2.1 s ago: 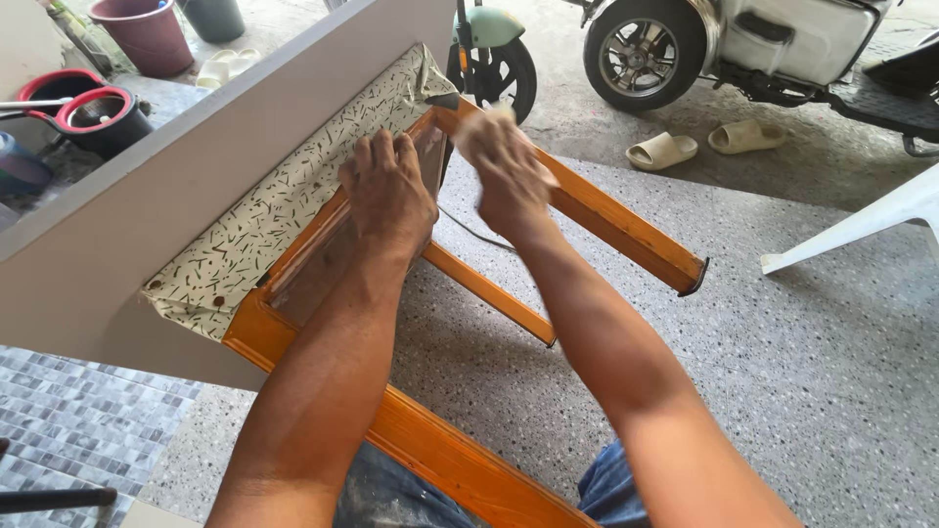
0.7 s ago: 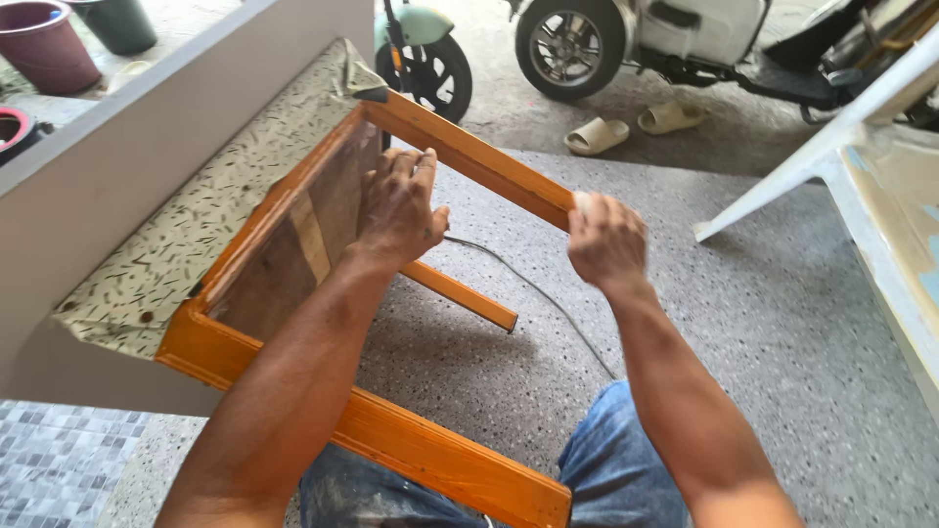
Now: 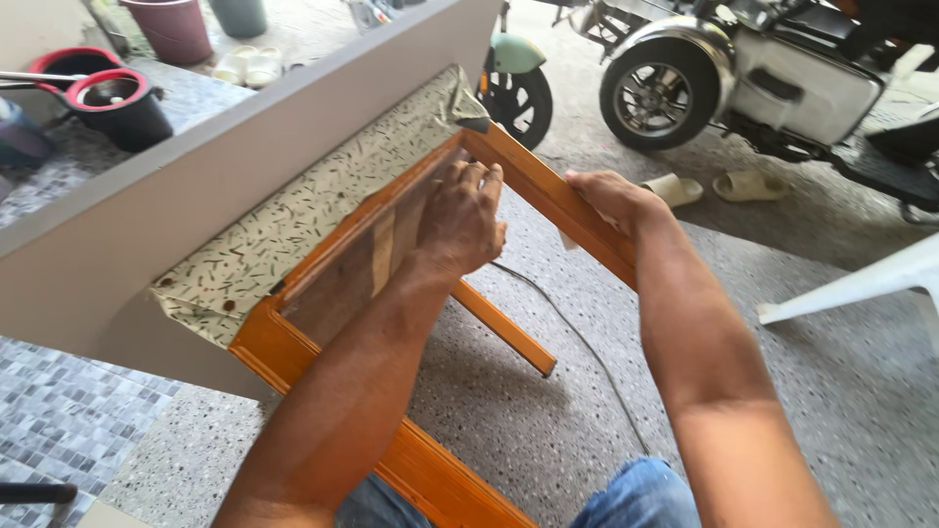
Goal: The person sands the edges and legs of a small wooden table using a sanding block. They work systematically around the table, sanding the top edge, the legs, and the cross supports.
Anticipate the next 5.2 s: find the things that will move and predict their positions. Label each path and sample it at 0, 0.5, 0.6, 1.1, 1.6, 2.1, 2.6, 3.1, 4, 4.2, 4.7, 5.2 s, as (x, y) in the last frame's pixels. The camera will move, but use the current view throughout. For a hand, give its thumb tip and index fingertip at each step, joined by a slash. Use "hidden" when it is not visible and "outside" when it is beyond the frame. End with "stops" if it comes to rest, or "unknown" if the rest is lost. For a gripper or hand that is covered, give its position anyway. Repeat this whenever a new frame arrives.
small wooden table with gray top: (367, 257) (369, 256) (369, 251) (383, 257) (370, 250) (382, 250) (377, 246) (380, 250) (382, 252) (392, 249) (383, 247) (374, 243)
cream sanding pad: (575, 223) (546, 186) (540, 178) (668, 257) (682, 269) (718, 279) (695, 263) (672, 252) (635, 218) (649, 227) (697, 268) (712, 289)
left hand: (503, 226)/(494, 166) (493, 209)/(482, 155) (490, 215)/(480, 156) (518, 236)/(505, 179) (526, 262)/(538, 214) (528, 268)/(536, 217) (527, 262)/(535, 213) (521, 256)/(524, 204) (523, 252)/(518, 199) (525, 254)/(520, 201) (529, 263)/(527, 210) (528, 264)/(533, 215)
right hand: (569, 175)/(569, 194) (488, 122)/(495, 127) (483, 147)/(491, 127) (641, 279)/(637, 247) (660, 294)/(644, 261) (688, 312)/(677, 273) (665, 295)/(660, 259) (647, 289)/(647, 247) (616, 263)/(613, 222) (643, 270)/(629, 232) (674, 300)/(679, 264) (682, 314)/(695, 278)

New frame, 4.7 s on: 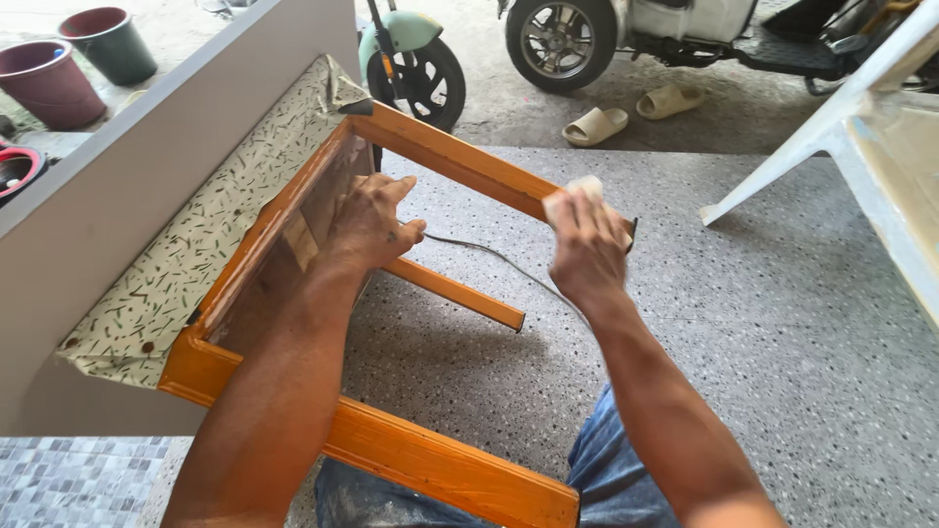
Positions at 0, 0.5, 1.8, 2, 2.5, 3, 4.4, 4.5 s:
small wooden table with gray top: (276, 249) (267, 248) (251, 269) (254, 273) (184, 340) (196, 314) (215, 271) (221, 269)
cream sanding pad: (581, 197) (598, 212) (271, 149) (244, 221) (172, 139) outside (89, 66) (26, 142)
left hand: (424, 230)/(412, 181) (424, 232)/(418, 184) (226, 245)/(203, 194) (209, 238)/(196, 197) outside outside outside (15, 266)/outside
right hand: (568, 231)/(567, 197) (578, 241)/(583, 206) (273, 206)/(237, 179) (255, 240)/(214, 220) (157, 145)/(166, 119) outside (112, 145)/(40, 108) (115, 195)/(22, 165)

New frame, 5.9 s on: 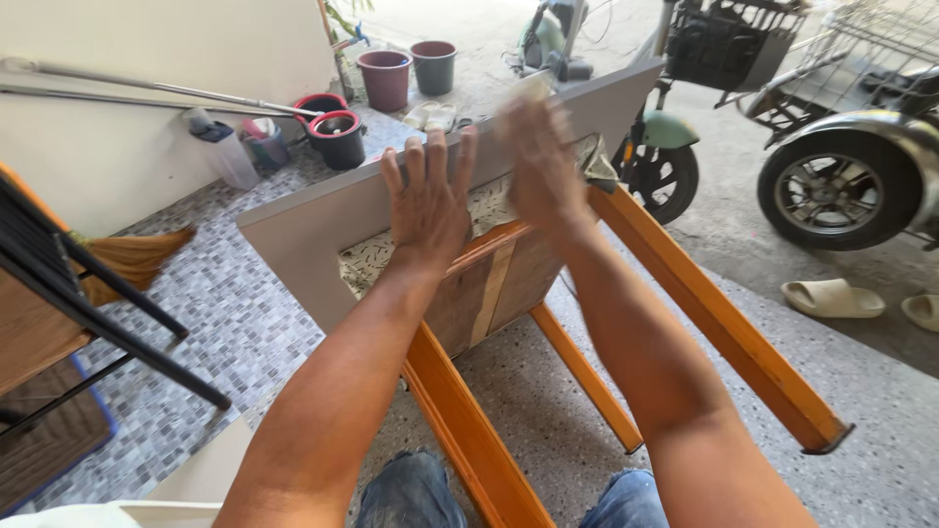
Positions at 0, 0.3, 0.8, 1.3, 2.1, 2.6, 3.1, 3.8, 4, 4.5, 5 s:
small wooden table with gray top: (477, 271) (477, 272) (476, 266) (486, 260) (489, 249) (481, 262) (487, 284) (477, 290) (475, 286) stops
cream sanding pad: (525, 97) (508, 110) (525, 100) (584, 82) (664, 55) (570, 85) (489, 155) (338, 264) (378, 223) (486, 171) (469, 172)
left hand: (451, 185)/(460, 132) (468, 183)/(469, 130) (468, 186)/(473, 128) (497, 166)/(503, 117) (499, 164)/(528, 110) (494, 176)/(511, 114) (365, 206)/(357, 185) (338, 183)/(348, 180) (335, 189)/(343, 182) (352, 228)/(345, 190) (395, 240)/(401, 153)
right hand: (528, 168)/(506, 110) (525, 180)/(500, 123) (539, 176)/(524, 115) (575, 158)/(577, 90) (639, 117)/(659, 53) (556, 136)/(561, 89) (495, 170)/(489, 147) (330, 254)/(320, 242) (370, 239)/(357, 237) (475, 176)/(470, 180) (468, 177)/(465, 167)

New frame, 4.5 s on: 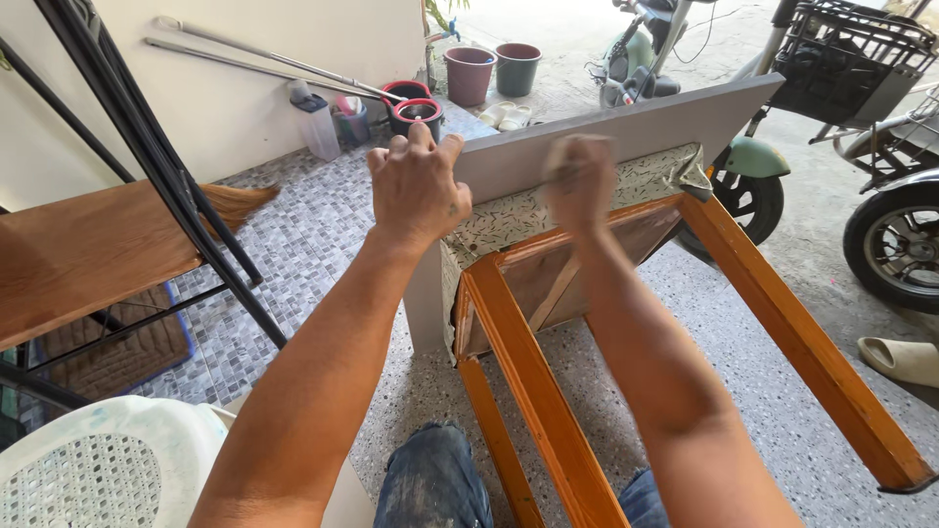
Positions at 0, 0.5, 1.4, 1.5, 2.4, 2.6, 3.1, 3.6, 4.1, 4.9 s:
small wooden table with gray top: (550, 257) (546, 252) (559, 242) (559, 243) (558, 236) (560, 235) (555, 241) (535, 255) (529, 254) (537, 248)
cream sanding pad: (575, 155) (562, 152) (615, 142) (622, 134) (677, 118) (743, 111) (613, 150) (502, 185) (507, 180) (535, 172)
left hand: (452, 184)/(452, 149) (486, 202)/(507, 122) (527, 174)/(558, 109) (533, 182)/(566, 111) (575, 160)/(594, 105) (569, 165)/(596, 108) (569, 163)/(590, 106) (450, 169)/(458, 147) (446, 166)/(457, 136) (499, 181)/(495, 120)
right hand: (563, 159)/(558, 162) (559, 157)/(558, 147) (577, 206)/(613, 140) (588, 204)/(607, 141) (636, 179)/(677, 118) (706, 119)/(734, 101) (562, 190)/(582, 155) (504, 222)/(491, 215) (491, 216)/(481, 202) (525, 213)/(514, 192)

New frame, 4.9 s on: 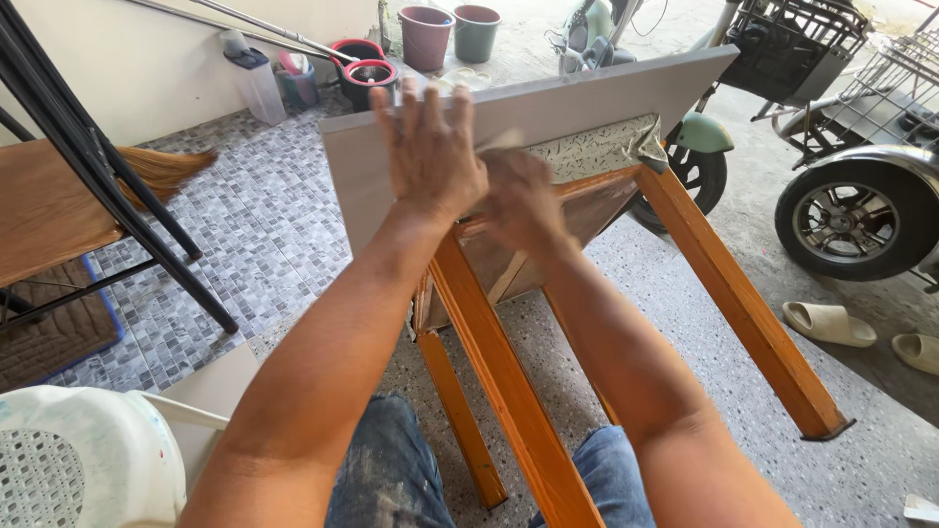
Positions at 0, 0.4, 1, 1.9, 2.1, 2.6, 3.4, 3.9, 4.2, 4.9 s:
small wooden table with gray top: (506, 227) (508, 225) (511, 224) (521, 234) (538, 228) (533, 231) (534, 224) (526, 219) (523, 224) (518, 228)
cream sanding pad: (502, 145) (532, 143) (614, 140) (567, 174) (601, 163) (537, 175) (616, 154) (650, 139) (581, 166) (483, 189)
left hand: (465, 154)/(461, 85) (485, 164)/(495, 91) (485, 165)/(498, 96) (467, 161)/(475, 97) (456, 159)/(452, 92) (454, 146)/(450, 90) (452, 149)/(453, 93) (450, 148)/(447, 95) (452, 142)/(447, 96) (446, 148)/(440, 88)
right hand: (492, 189)/(480, 166) (527, 178)/(522, 158) (595, 168)/(604, 141) (559, 199)/(548, 190) (563, 190)/(569, 172) (519, 221)/(516, 187) (584, 185)/(586, 157) (629, 167)/(646, 150) (548, 196)/(563, 167) (476, 239)/(458, 231)

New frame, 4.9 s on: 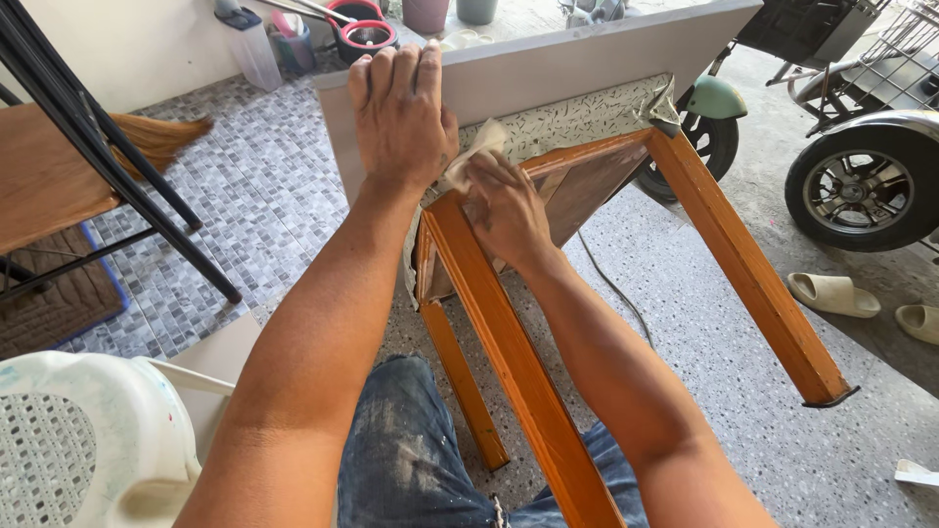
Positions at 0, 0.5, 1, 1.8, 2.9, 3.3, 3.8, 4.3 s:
small wooden table with gray top: (514, 194) (509, 192) (514, 195) (524, 189) (617, 225) (643, 259) (641, 258) (658, 249)
cream sanding pad: (478, 153) (511, 153) (570, 108) (484, 45) (608, 194) (688, 242) (805, 317) outside
left hand: (438, 107)/(429, 40) (435, 107)/(420, 42) (437, 91)/(431, 53) (431, 69)/(418, 62) (599, 118)/(596, 117) (653, 149)/(637, 130) (741, 294)/(700, 283) (751, 297)/(709, 283)
right hand: (471, 206)/(453, 198) (515, 186)/(511, 173) (564, 127)/(556, 125) (489, 109)/(474, 73) (613, 272)/(594, 202) (669, 292)/(666, 267) (791, 368)/(780, 343) (916, 442)/(938, 413)

